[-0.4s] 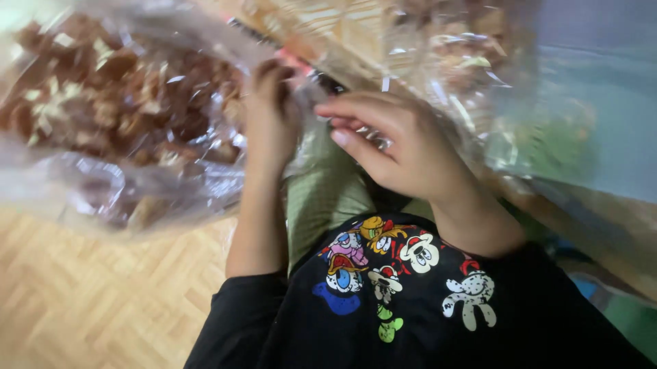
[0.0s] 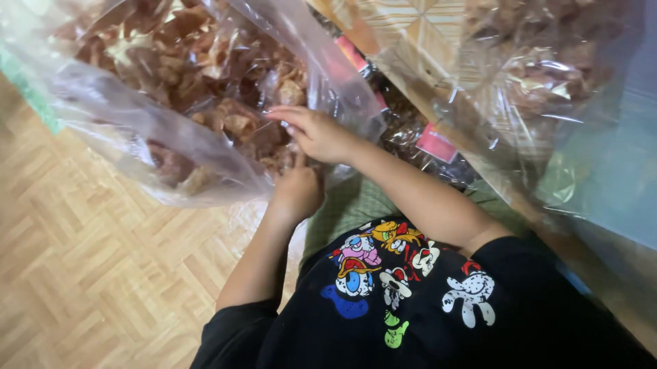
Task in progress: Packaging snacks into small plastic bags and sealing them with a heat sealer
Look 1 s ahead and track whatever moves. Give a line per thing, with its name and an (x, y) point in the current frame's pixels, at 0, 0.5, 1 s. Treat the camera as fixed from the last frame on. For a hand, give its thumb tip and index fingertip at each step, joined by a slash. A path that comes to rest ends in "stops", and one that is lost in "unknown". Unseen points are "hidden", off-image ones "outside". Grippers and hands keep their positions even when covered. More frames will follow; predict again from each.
small clear bag of fried snacks: (282, 94) (283, 106) (324, 92)
left hand: (315, 179)/(316, 167) (264, 132)/(251, 111) (268, 75)/(267, 62)
right hand: (293, 131)/(272, 119) (301, 149)/(295, 113) (322, 96)/(325, 71)

